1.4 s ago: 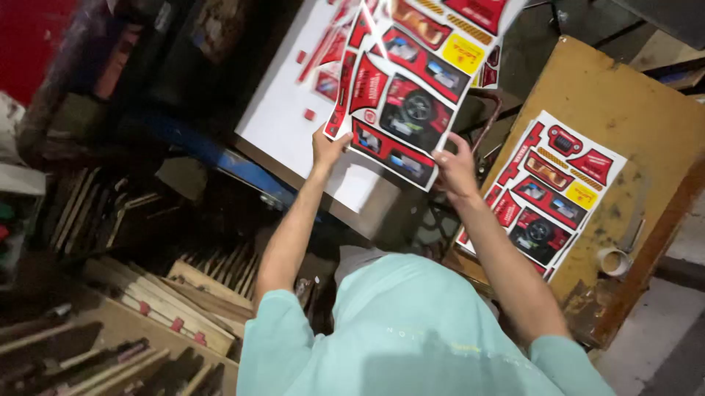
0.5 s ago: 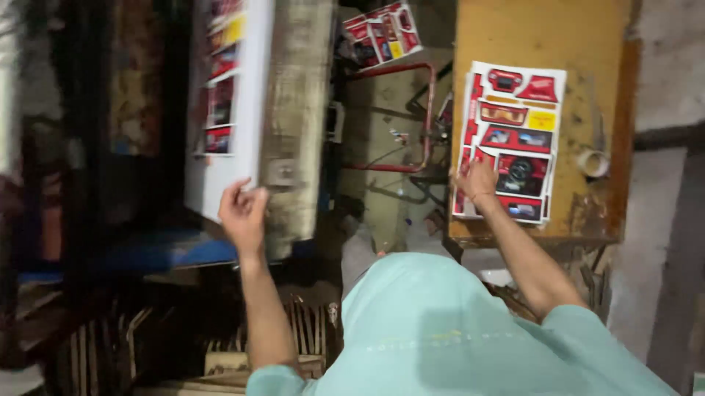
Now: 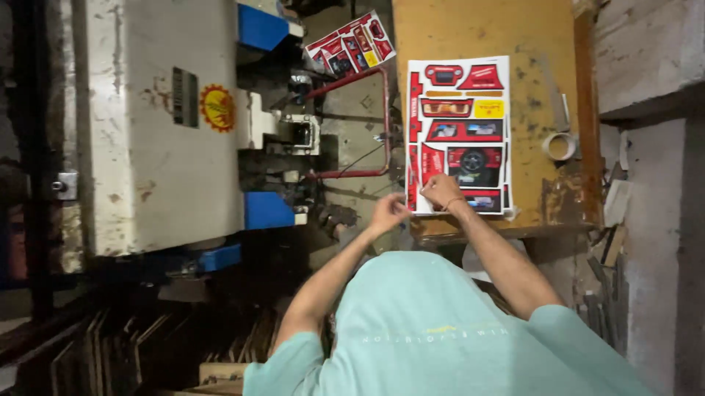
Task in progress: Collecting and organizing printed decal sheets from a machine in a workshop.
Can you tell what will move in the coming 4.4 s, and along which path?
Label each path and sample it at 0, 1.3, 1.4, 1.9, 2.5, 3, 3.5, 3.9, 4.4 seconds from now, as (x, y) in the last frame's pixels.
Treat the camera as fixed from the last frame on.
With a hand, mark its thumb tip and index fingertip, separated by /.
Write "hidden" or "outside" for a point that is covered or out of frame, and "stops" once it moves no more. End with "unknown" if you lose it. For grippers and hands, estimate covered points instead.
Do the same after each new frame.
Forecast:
red car decal sheet: (458, 134) (235, 95) (237, 93) (177, 107) (177, 107) (177, 107) (177, 107) (177, 107) hidden
red car decal sheet: hidden (440, 124) (440, 124) (440, 124) (453, 132) (450, 127) (245, 92) (220, 98) (145, 113)
left hand: (410, 212)/(407, 196) (223, 161)/(218, 165) (224, 158)/(218, 163) (186, 185)/(174, 180) (412, 213)/(409, 195) (450, 179)/(444, 165) (235, 170)/(229, 164) (216, 158)/(210, 163) (184, 189)/(172, 182)
right hand: (421, 191)/(428, 193) (296, 139)/(298, 126) (305, 142)/(306, 128) (372, 140)/(376, 137) (412, 186)/(420, 185) (484, 193)/(478, 184) (328, 151)/(330, 132) (298, 147)/(296, 131) (390, 159)/(397, 157)

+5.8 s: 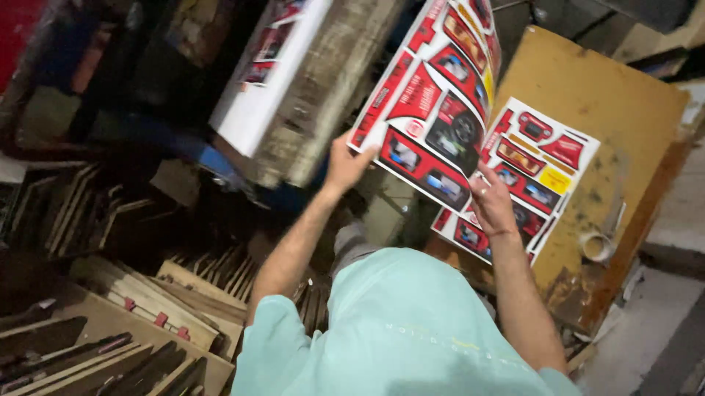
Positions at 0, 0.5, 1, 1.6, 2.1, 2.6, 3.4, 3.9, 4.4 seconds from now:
red car decal sheet: (435, 97) (349, 51) (304, 33) (304, 33) (304, 33) (304, 33) hidden hidden hidden
red car decal sheet: (523, 185) (523, 185) (523, 185) (519, 186) (526, 182) (398, 66) (335, 43) hidden hidden
red car decal sheet: hidden hidden hidden hidden (509, 181) (509, 181) (509, 181) (532, 182) (521, 218)
left hand: (375, 145)/(373, 132) (298, 99)/(290, 102) (270, 104)/(262, 95) (442, 237)/(445, 224) (524, 227)/(525, 209) (328, 125)/(325, 117) (278, 105)/(267, 102) (394, 177)/(393, 169) (491, 225)/(486, 222)
right hand: (472, 181)/(473, 161) (377, 115)/(385, 102) (439, 150)/(444, 148) (462, 216)/(464, 218) (523, 252)/(521, 243) (427, 154)/(434, 134) (424, 142)/(428, 137) (445, 216)/(458, 220) (507, 247)/(516, 241)

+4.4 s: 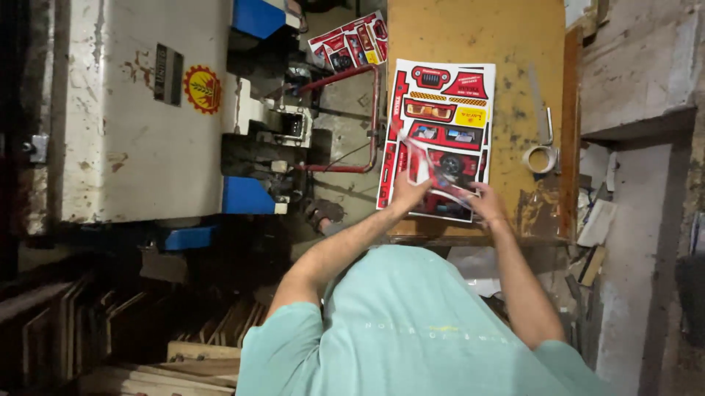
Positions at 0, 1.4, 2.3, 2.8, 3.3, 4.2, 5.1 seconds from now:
red car decal sheet: (438, 167) outside outside outside outside hidden hidden
red car decal sheet: (441, 128) (441, 128) (450, 127) (424, 139) (216, 77) (99, 64) hidden
red car decal sheet: hidden hidden hidden (470, 125) (470, 125) (470, 125) (439, 142)
left hand: (431, 182)/(428, 180) (212, 145)/(209, 144) (402, 199)/(386, 177) (408, 170)/(403, 158) (222, 144)/(218, 142) (153, 171)/(142, 160) (420, 174)/(413, 164)
right hand: (465, 193)/(472, 183) (310, 116)/(310, 107) (394, 175)/(407, 178) (456, 194)/(456, 186) (298, 136)/(297, 117) (391, 160)/(403, 164) (469, 183)/(474, 177)

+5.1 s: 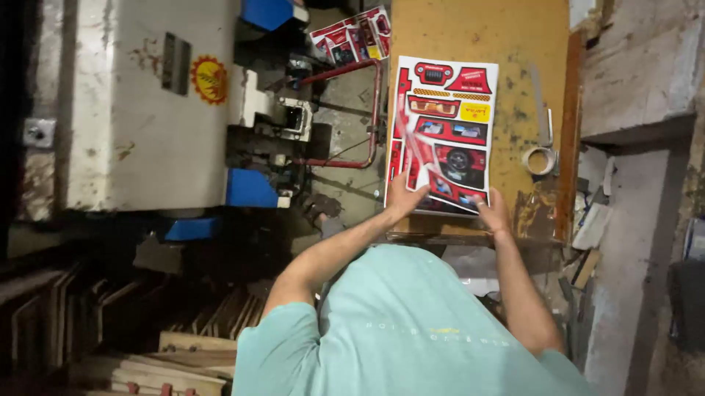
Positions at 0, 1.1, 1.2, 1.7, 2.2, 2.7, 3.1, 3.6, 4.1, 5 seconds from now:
red car decal sheet: (443, 152) (275, 83) (266, 82) hidden hidden hidden (181, 65) hidden hidden hidden
red car decal sheet: (449, 110) (449, 110) (449, 110) (449, 110) (456, 133) (414, 123) (261, 64) (246, 69) hidden hidden
red car decal sheet: hidden hidden hidden hidden hidden (469, 131) (469, 131) (469, 131) (469, 131) (451, 128)
left hand: (427, 186)/(420, 175) (224, 143)/(219, 147) (217, 148)/(214, 151) (217, 166)/(211, 158) (436, 216)/(434, 208) (393, 167)/(391, 151) (229, 139)/(225, 138) (216, 135)/(212, 138) (208, 165)/(204, 156) (449, 175)/(440, 167)
right hand: (474, 195)/(479, 189) (297, 136)/(297, 122) (292, 124)/(290, 112) (403, 199)/(419, 198) (425, 189)/(428, 187) (447, 187)/(440, 169) (316, 126)/(319, 109) (294, 119)/(290, 106) (405, 190)/(420, 189) (484, 191)/(485, 178)

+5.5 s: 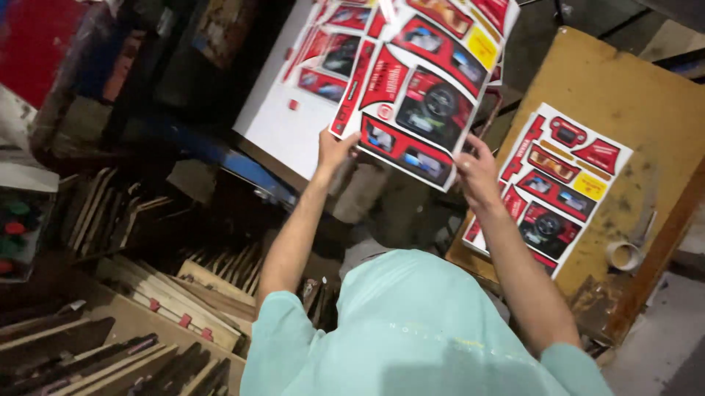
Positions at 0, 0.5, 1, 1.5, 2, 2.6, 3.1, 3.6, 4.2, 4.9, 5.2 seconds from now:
red car decal sheet: (427, 75) (373, 53) (318, 10) hidden hidden hidden hidden hidden hidden hidden hidden
red car decal sheet: (554, 189) (554, 189) (554, 189) (535, 183) (528, 173) (396, 54) (382, 65) hidden hidden (318, 36) (318, 36)
red car decal sheet: hidden hidden hidden hidden (557, 190) (557, 190) (557, 190) (557, 190) (548, 185) (430, 70) (361, 31)
left hand: (358, 133)/(356, 129) (327, 109)/(319, 108) (315, 125)/(308, 110) (480, 254)/(481, 242) (543, 228)/(540, 215) (333, 113)/(328, 110) (322, 110)/(315, 113) (370, 144)/(365, 132) (504, 233)/(499, 221) (360, 127)/(358, 121) (325, 98)/(316, 98)
right hand: (455, 156)/(463, 137) (409, 128)/(411, 110) (483, 222)/(498, 226) (489, 227)/(496, 229) (545, 249)/(541, 235) (414, 129)/(423, 110) (415, 118)/(417, 104) (472, 224)/(491, 229) (525, 241)/(530, 236) (457, 158)/(458, 137) (405, 112)/(412, 100)

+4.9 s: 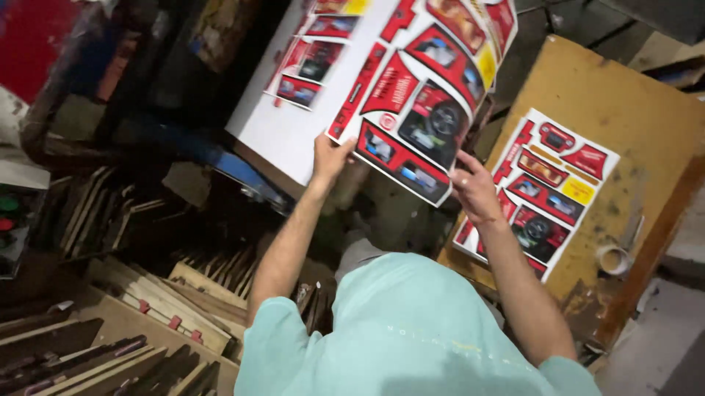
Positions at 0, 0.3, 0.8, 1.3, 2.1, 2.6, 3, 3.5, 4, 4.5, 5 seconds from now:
red car decal sheet: (424, 88) (358, 46) (316, 5) (316, 5) (316, 5) (316, 5) (316, 5) hidden hidden hidden hidden
red car decal sheet: (542, 194) (542, 194) (542, 194) (559, 197) (593, 188) (387, 28) (356, 17) outside stops
red car decal sheet: hidden hidden hidden hidden (551, 191) (551, 191) (551, 191) (551, 191) (541, 197) (537, 188) (421, 67)
left hand: (356, 139)/(354, 132) (323, 108)/(315, 108) (301, 109)/(290, 105) (415, 179)/(416, 169) (523, 220)/(523, 206) (336, 111)/(331, 109) (333, 100)/(323, 101) (293, 121)/(285, 108) (468, 243)/(471, 231) (539, 232)/(534, 219) (356, 115)/(355, 109)
right hand: (451, 172)/(453, 151) (402, 124)/(409, 112) (448, 133)/(449, 120) (476, 234)/(483, 238) (527, 249)/(524, 229) (423, 128)/(433, 112) (416, 120)/(419, 107) (475, 205)/(488, 211) (488, 231)/(493, 234) (542, 266)/(540, 251) (454, 146)/(456, 130)

